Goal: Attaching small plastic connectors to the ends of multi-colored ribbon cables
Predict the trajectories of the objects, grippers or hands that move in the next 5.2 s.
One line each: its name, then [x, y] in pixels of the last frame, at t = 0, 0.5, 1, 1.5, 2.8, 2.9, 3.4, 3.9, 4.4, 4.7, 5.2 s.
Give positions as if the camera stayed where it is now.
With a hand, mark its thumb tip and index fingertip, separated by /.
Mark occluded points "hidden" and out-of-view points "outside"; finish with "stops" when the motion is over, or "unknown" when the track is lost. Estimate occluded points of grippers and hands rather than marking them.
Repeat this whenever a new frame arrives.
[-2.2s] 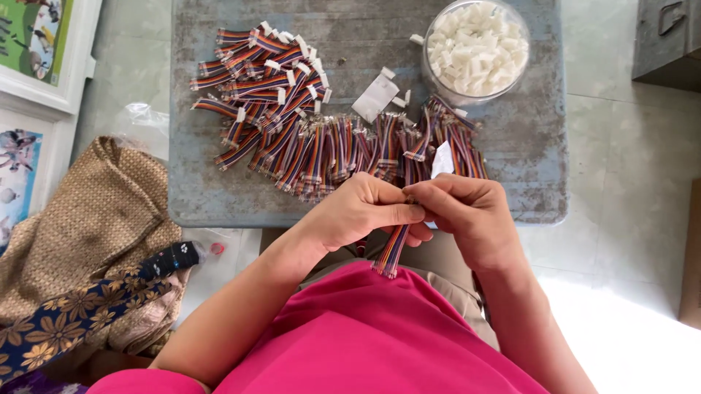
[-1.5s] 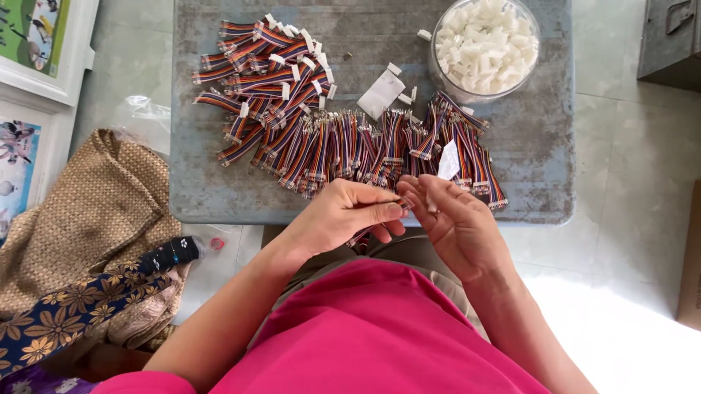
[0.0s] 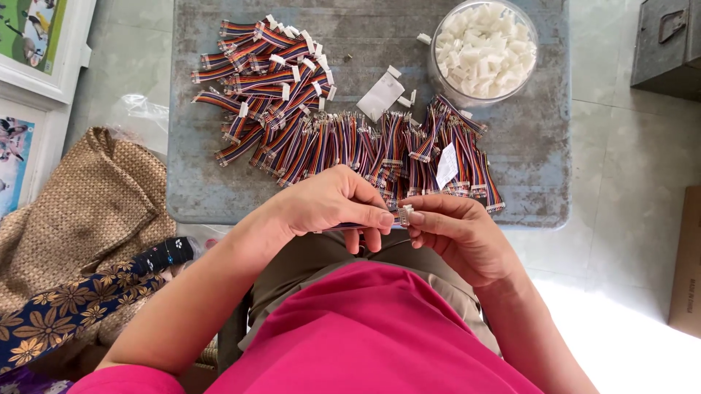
multi-colored ribbon cable: [359, 224] [363, 222] [358, 218] [372, 209] [259, 73] hidden hidden hidden hidden hidden hidden
small white plastic connector: [407, 213] [405, 213] [403, 213] [400, 210] [293, 67] hidden hidden hidden hidden hidden hidden
multi-colored ribbon cable: hidden hidden hidden hidden hidden hidden [425, 139] [420, 148] [396, 176] [396, 168] [392, 211]
left hand: [392, 226]/[389, 233] [392, 219]/[393, 227] [390, 218]/[392, 223] [393, 221]/[398, 223] [284, 73]/[282, 70] [303, 80]/[302, 64] [408, 159]/[408, 172] [421, 179]/[426, 182] [401, 144]/[409, 146] [404, 172]/[410, 172] [425, 179]/[423, 196]
right hand: [416, 220]/[406, 204] [416, 218]/[406, 203] [408, 219]/[404, 204] [396, 216]/[399, 207] [415, 158]/[432, 170] [423, 158]/[429, 169] [420, 151]/[426, 164] [413, 184]/[406, 195] [409, 213]/[406, 219] [406, 214]/[407, 219] [428, 174]/[420, 170]

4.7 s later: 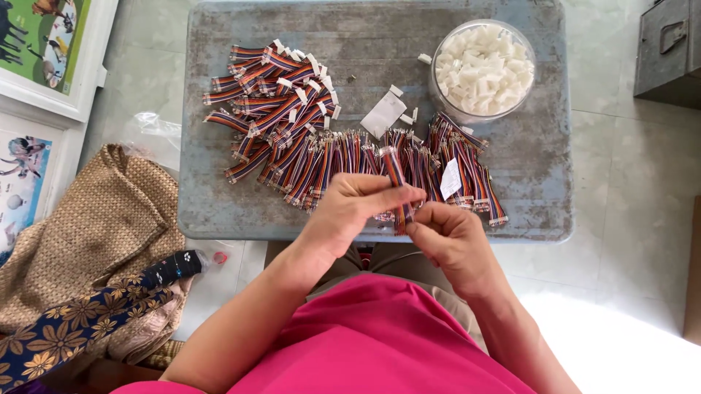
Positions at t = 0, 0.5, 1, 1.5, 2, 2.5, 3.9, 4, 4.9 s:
multi-colored ribbon cable: [398, 188] [394, 231] [388, 239] [382, 232] [381, 200] [379, 229] [369, 243] [369, 244] [369, 238]
small white plastic connector: hidden hidden hidden hidden [427, 202] [411, 211] [418, 226] [416, 227] [413, 229]
left hand: [405, 193]/[411, 192] [425, 202]/[424, 218] [419, 211]/[422, 233] [417, 208]/[421, 218] [398, 191]/[408, 197] [402, 218]/[408, 227] [401, 239]/[400, 251] [400, 240]/[401, 247] [396, 237]/[399, 244]
right hand: [409, 231]/[409, 237] [429, 195]/[421, 190] [419, 195]/[403, 185] [417, 188]/[409, 185] [422, 209]/[423, 174] [420, 215]/[414, 201] [425, 232]/[414, 218] stops

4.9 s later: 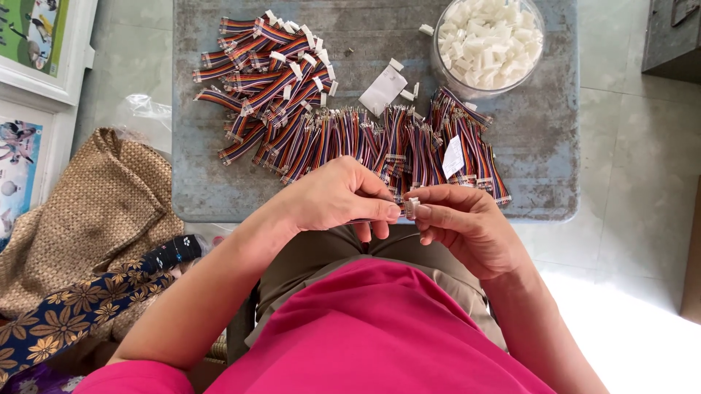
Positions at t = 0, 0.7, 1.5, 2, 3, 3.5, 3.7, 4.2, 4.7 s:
multi-colored ribbon cable: [367, 217] [364, 211] [373, 193] [372, 192] hidden hidden hidden hidden hidden
small white plastic connector: [413, 207] [409, 204] [403, 194] [397, 196] hidden hidden hidden hidden hidden
clear round tub of white connectors: [487, 44] [487, 44] [487, 44] [487, 44] [503, 34] [535, 106] stops
left hand: [395, 214]/[398, 222] [393, 215]/[398, 218] [388, 202]/[390, 216] [382, 194]/[379, 207] [282, 88]/[277, 68] [301, 104]/[302, 85] [308, 106]/[308, 87] [316, 118]/[316, 103] [316, 130]/[316, 119]
right hand: [422, 213]/[413, 197] [416, 212]/[411, 199] [400, 201]/[401, 192] [392, 201]/[396, 192] [515, 89]/[521, 79] [530, 163]/[535, 158] [535, 115]/[567, 87] [506, 88]/[518, 97] [563, 37]/[554, 65]

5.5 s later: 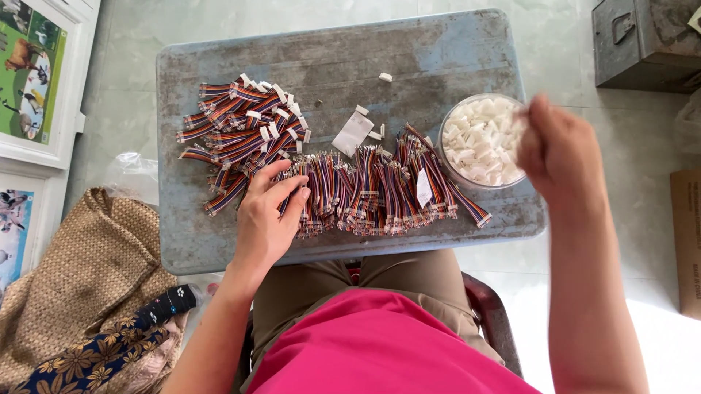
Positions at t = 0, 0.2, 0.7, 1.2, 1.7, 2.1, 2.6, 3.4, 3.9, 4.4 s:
multi-colored ribbon cable: [469, 205] [469, 205] [442, 236] [388, 207] [361, 227] [368, 269] [371, 239] [360, 267] [356, 267] [344, 271]
left hand: [305, 190]/[304, 177] [322, 191]/[321, 180] [413, 238]/[421, 220] [392, 242]/[403, 230] [368, 215]/[377, 208] [386, 242]/[396, 238] [377, 234]/[387, 235] [372, 270]/[379, 274] [370, 265]/[379, 268] [364, 262]/[374, 266]
right hand: [531, 102]/[531, 144] [481, 211]/[489, 201] [443, 252]/[437, 247] [388, 242]/[379, 242] [370, 261]/[368, 264] [368, 235]/[361, 230] [392, 212]/[383, 217] [383, 243]/[376, 232] [388, 252]/[379, 241] [387, 254]/[376, 232]

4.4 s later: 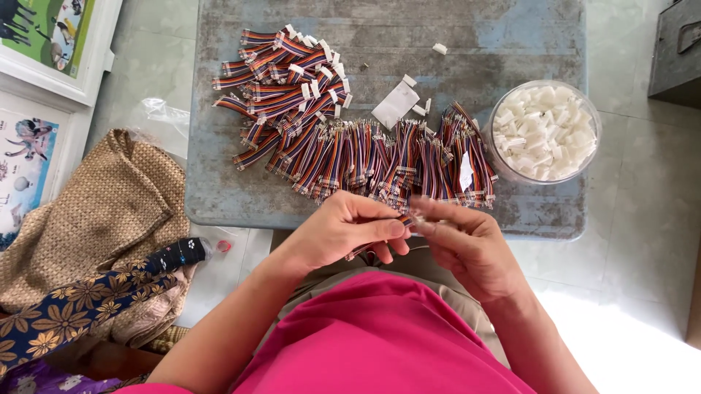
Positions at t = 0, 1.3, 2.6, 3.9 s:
multi-colored ribbon cable: [379, 238] [368, 242] [368, 233] [373, 218]
small white plastic connector: [417, 222] [412, 236] [406, 232] [398, 221]
left hand: [403, 230]/[412, 237] [394, 245]/[394, 252] [390, 239]/[398, 242] [381, 221]/[375, 233]
right hand: [423, 228]/[414, 204] [419, 240]/[410, 225] [410, 236]/[409, 225] [395, 226]/[397, 217]

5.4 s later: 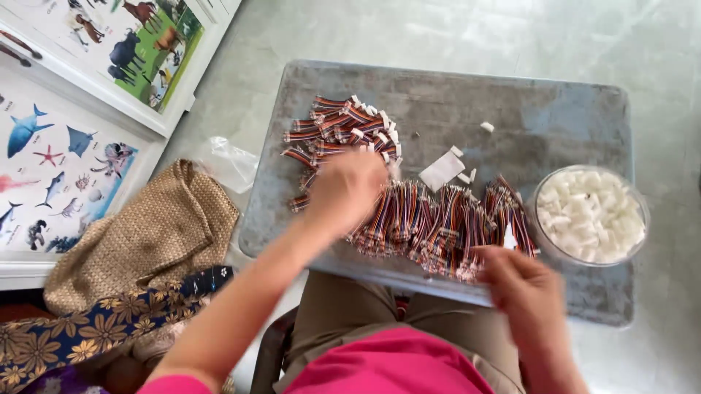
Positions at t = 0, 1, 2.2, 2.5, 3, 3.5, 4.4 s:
white paper slip with tapered end: [509, 238] [593, 281] [600, 283] stops
multi-colored ribbon cable: hidden hidden [467, 230] [446, 246] [426, 290] [434, 245] [429, 258]
left hand: [367, 170]/[376, 179] [395, 186]/[396, 180] [474, 262]/[483, 267] [460, 238]/[468, 242] [459, 272]/[462, 279] [446, 250]/[455, 250] [439, 263]/[448, 265]
right hand: [488, 253]/[476, 251] [625, 276]/[646, 274] [457, 267]/[448, 270] [440, 283]/[437, 296] [458, 252]/[449, 258] [488, 246]/[463, 231] [470, 253]/[455, 238]

